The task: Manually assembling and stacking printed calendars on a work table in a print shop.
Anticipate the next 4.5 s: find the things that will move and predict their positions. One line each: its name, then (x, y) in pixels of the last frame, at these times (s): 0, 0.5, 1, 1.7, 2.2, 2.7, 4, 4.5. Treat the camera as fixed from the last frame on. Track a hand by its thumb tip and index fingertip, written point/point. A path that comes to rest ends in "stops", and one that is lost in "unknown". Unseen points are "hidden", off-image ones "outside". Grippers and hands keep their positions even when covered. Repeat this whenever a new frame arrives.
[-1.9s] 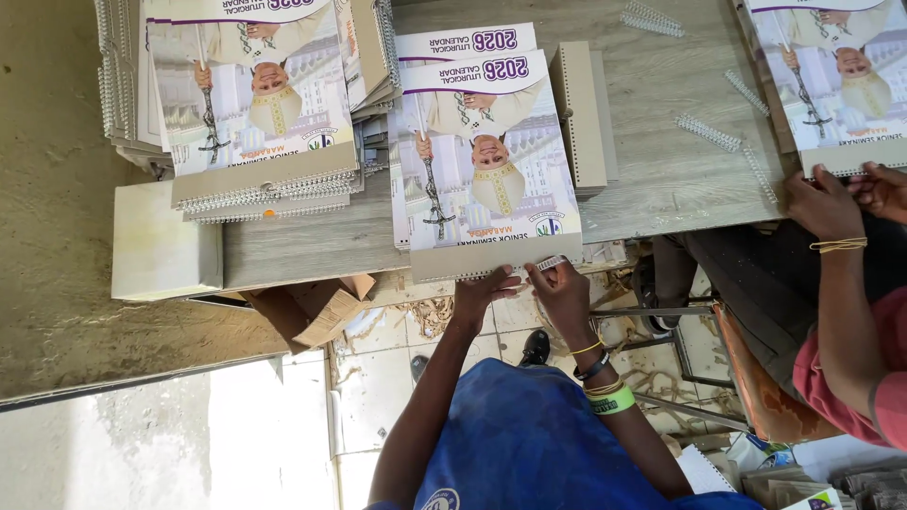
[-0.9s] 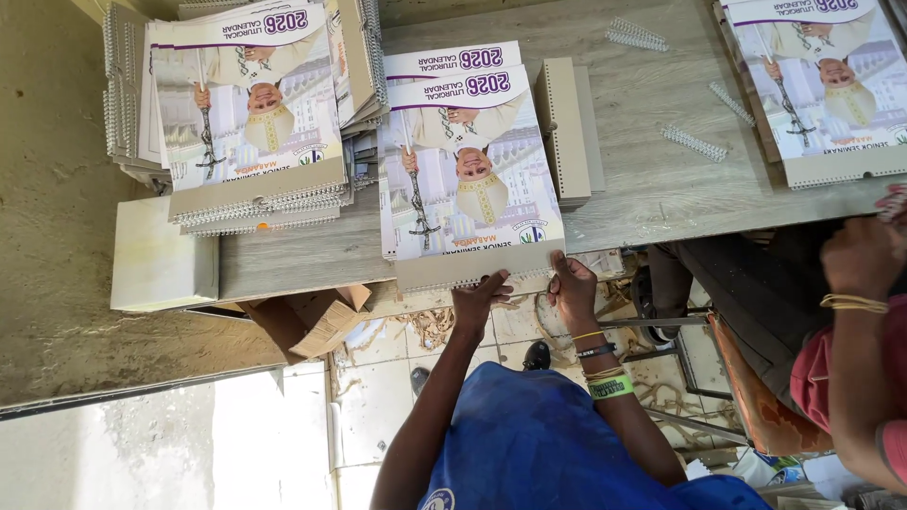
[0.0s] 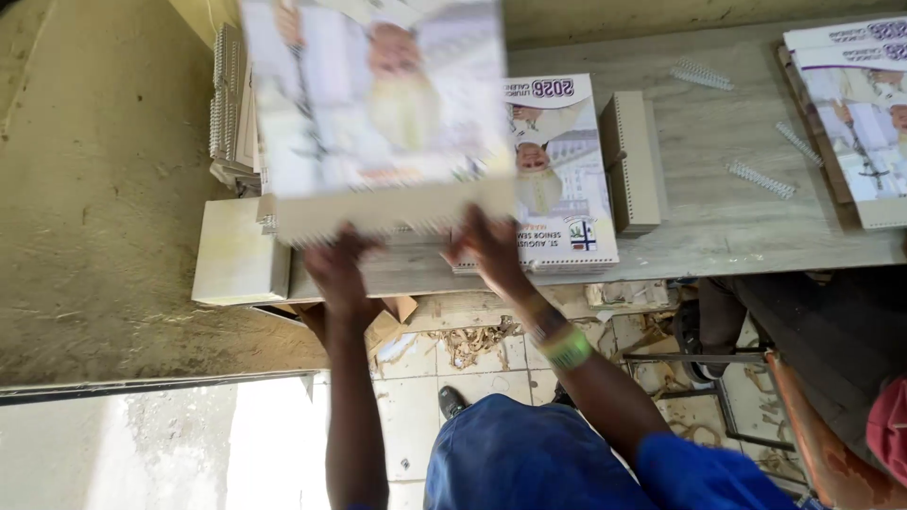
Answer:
2026 liturgical calendar: (383, 99) (329, 122) (337, 115) stops
2026 liturgical calendar: (556, 170) (556, 170) (531, 168) (539, 164) (564, 236) (547, 116) (532, 189) (535, 191)
white wire binding coil: (453, 224) (377, 197) (382, 189) stops
left hand: (327, 237)/(346, 250) (313, 196)/(320, 217) (545, 259)/(548, 245) (515, 192)/(516, 168) (503, 258)/(482, 240) (477, 175)/(482, 168) (469, 264)/(475, 271) (475, 263)/(482, 273)
right hand: (475, 207)/(456, 248) (384, 194)/(379, 212) (511, 320)/(504, 324) (643, 226)/(591, 230) (637, 248)/(629, 219) (651, 191)/(643, 165) (640, 221)/(633, 195) (678, 191)/(661, 173)

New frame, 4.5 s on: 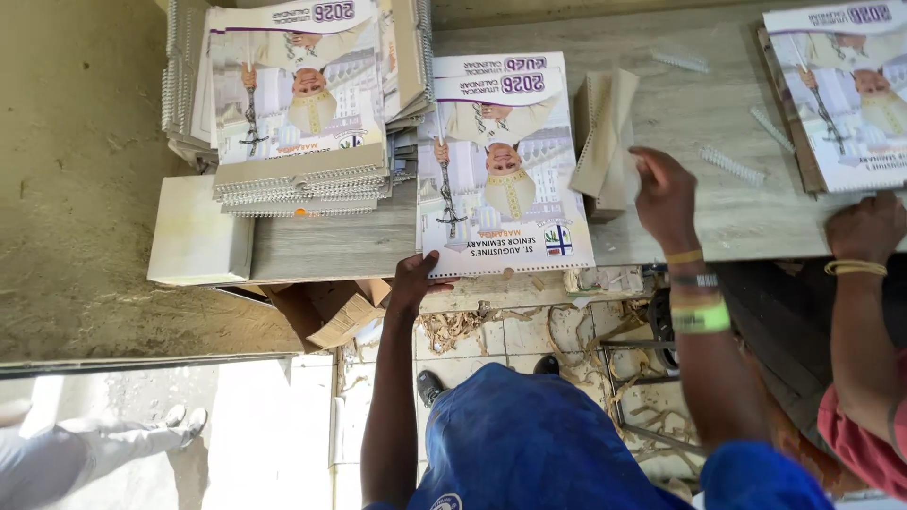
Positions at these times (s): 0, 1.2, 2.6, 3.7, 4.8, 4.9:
grey perforated cardboard strip: (615, 135) (508, 252) (509, 257) (515, 249) stops
grey perforated cardboard strip: (592, 149) (601, 128) stops
white wire binding coil: hidden hidden (698, 143) (451, 276) (466, 277) (467, 277)
left hand: (438, 246)/(447, 256) (425, 267)/(431, 269) (427, 266)/(431, 268) (433, 268)/(439, 266) (450, 270)/(447, 268) (452, 270)/(450, 270)
right hand: (640, 174)/(623, 155) (587, 249)/(586, 240) (707, 166)/(731, 165) (468, 275)/(455, 273) (469, 265)/(472, 278) (469, 265)/(468, 276)

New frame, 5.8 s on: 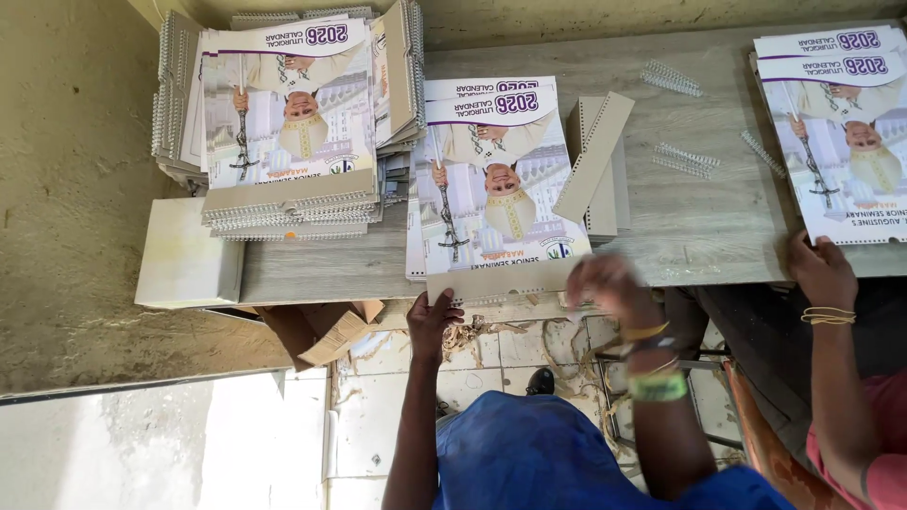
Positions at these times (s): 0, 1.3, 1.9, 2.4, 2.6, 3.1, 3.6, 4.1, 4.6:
2026 liturgical calendar: (502, 193) (495, 197) (494, 195) (495, 200) (492, 197) (493, 196) (495, 198) (484, 242) (458, 181)
grey perforated cardboard strip: (507, 279) (493, 285) (495, 283) (494, 285) (492, 283) (494, 282) (496, 285) (502, 331) (452, 250)
white wire binding coil: (468, 303) (442, 305) (447, 300) (449, 304) (447, 301) (450, 300) (450, 302) hidden hidden
white wire binding coil: (689, 154) (527, 303) (539, 301) (540, 302) (538, 300) (540, 298) (540, 300) (524, 354) (434, 278)
left hand: (450, 291)/(448, 294) (496, 288)/(502, 299) (513, 294)/(507, 307) (515, 298)/(510, 306) (512, 296)/(509, 303) (512, 294)/(510, 304) (477, 294)/(483, 299) (452, 321)/(446, 326) (397, 244)/(394, 226)
right hand: (580, 273)/(577, 288) (527, 306)/(511, 302) (514, 315)/(510, 323) (552, 290)/(555, 301) (556, 297)/(555, 303) (568, 291)/(562, 293) (547, 293)/(543, 308) (540, 350)/(544, 364) (482, 273)/(475, 283)

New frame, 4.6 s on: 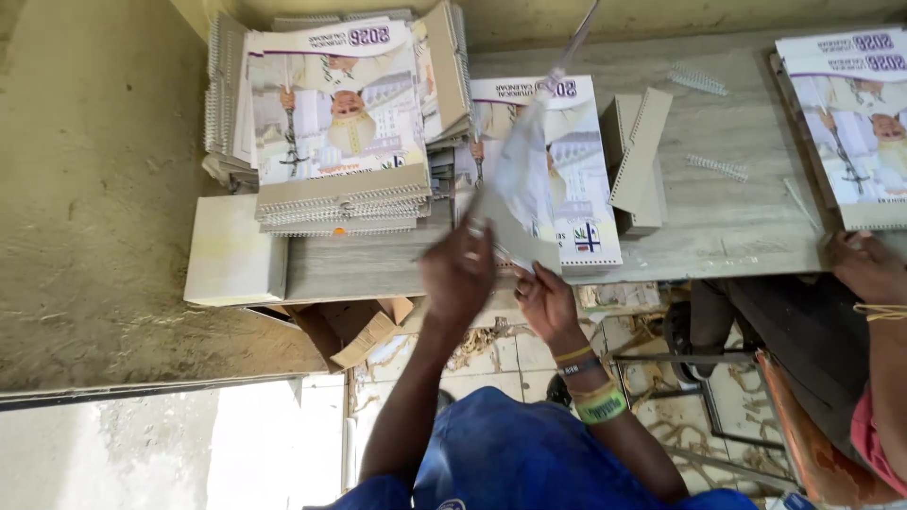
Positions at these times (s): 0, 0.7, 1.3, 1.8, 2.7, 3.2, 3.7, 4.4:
2026 liturgical calendar: (522, 170) (341, 101) (344, 107) (339, 115) stops
2026 liturgical calendar: (567, 163) (567, 163) (567, 163) (567, 163) (556, 157) (584, 142) (620, 233) (584, 128)
grey perforated cardboard strip: (516, 238) (345, 174) (337, 178) (342, 187) (335, 184) stops
white wire binding coil: (496, 268) (389, 183) (382, 190) (387, 196) (380, 189) stops
left hand: (483, 226)/(484, 207) (296, 182)/(295, 189) (285, 186)/(281, 198) (288, 195)/(284, 203) (560, 250)/(560, 246) (524, 232)/(529, 236) (559, 285)/(529, 249) (473, 215)/(470, 239)
right hand: (535, 263)/(530, 272) (397, 176)/(391, 191) (677, 329)/(654, 314) (617, 358)/(616, 339) (638, 260)/(625, 248) (616, 197)/(607, 193) (639, 237)/(634, 217) (606, 217)/(597, 217)

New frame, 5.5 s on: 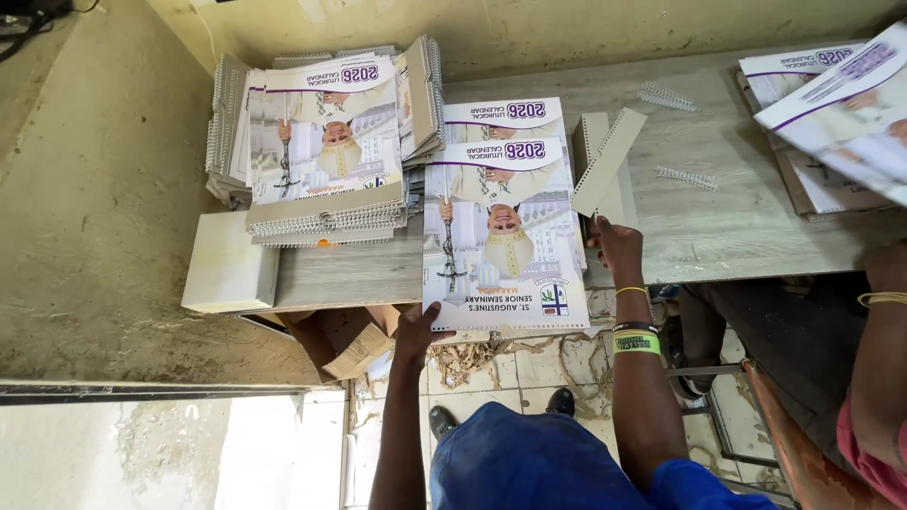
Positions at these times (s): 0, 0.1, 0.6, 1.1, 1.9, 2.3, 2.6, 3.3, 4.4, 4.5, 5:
2026 liturgical calendar: (503, 231) (504, 234) (502, 233) (518, 215) stops
grey perforated cardboard strip: (608, 162) (606, 165) (614, 162) (563, 276) (637, 150) (609, 174) (609, 173) (523, 241) (526, 293) stops
left hand: (437, 303)/(443, 306) (437, 302)/(443, 307) (438, 303)/(445, 307) (456, 287)/(464, 291) (451, 297)/(458, 299) (451, 298)/(457, 300) (451, 297)/(458, 299) (452, 294)/(459, 296) (447, 302)/(453, 298) stops
right hand: (594, 219)/(588, 235) (589, 220)/(583, 243) (613, 200)/(609, 199) (654, 265)/(649, 266) (664, 227)/(676, 220) (615, 237)/(627, 225) (624, 242)/(615, 225) (609, 260)/(589, 247) (603, 281)/(593, 278) (602, 281)/(592, 278) (689, 178)/(699, 154)

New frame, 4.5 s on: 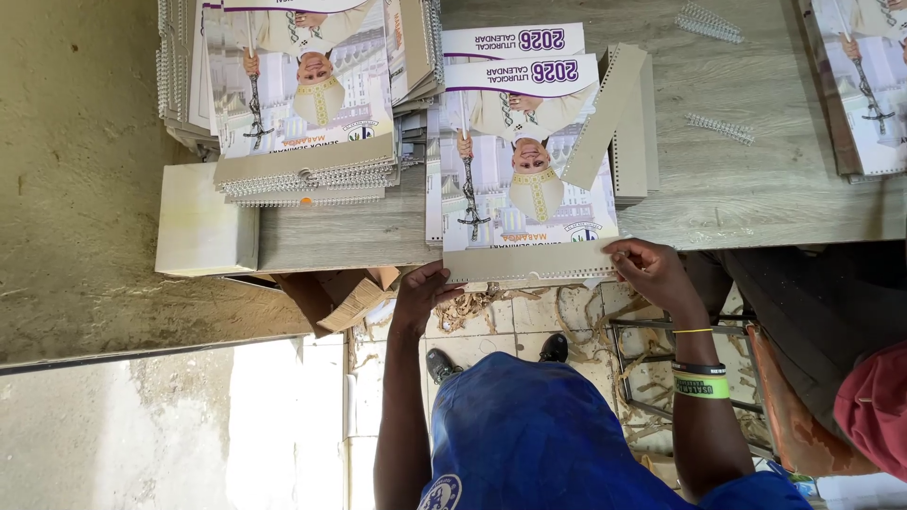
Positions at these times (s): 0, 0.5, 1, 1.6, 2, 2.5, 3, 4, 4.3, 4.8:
white wire binding coil: (720, 127) (720, 127) (810, 72) (707, 122) (655, 175) (577, 255) (503, 292) (469, 303) (473, 300) (495, 293)
left hand: (444, 271)/(451, 265) (446, 276)/(446, 270) (448, 280)/(450, 276) (447, 284)/(448, 278) (449, 285)/(455, 277) (459, 285)/(463, 279) (462, 283)/(469, 276) (461, 285)/(467, 276) (468, 293)/(467, 274) (470, 293)/(466, 273)
right hand: (616, 256)/(605, 252) (725, 133)/(742, 103) (795, 68)/(805, 69) (706, 125)/(728, 142) (740, 90)/(738, 75) (586, 264)/(588, 259) (487, 300)/(490, 298) (475, 298)/(478, 292) (471, 293)/(483, 289) (511, 294)/(502, 292)

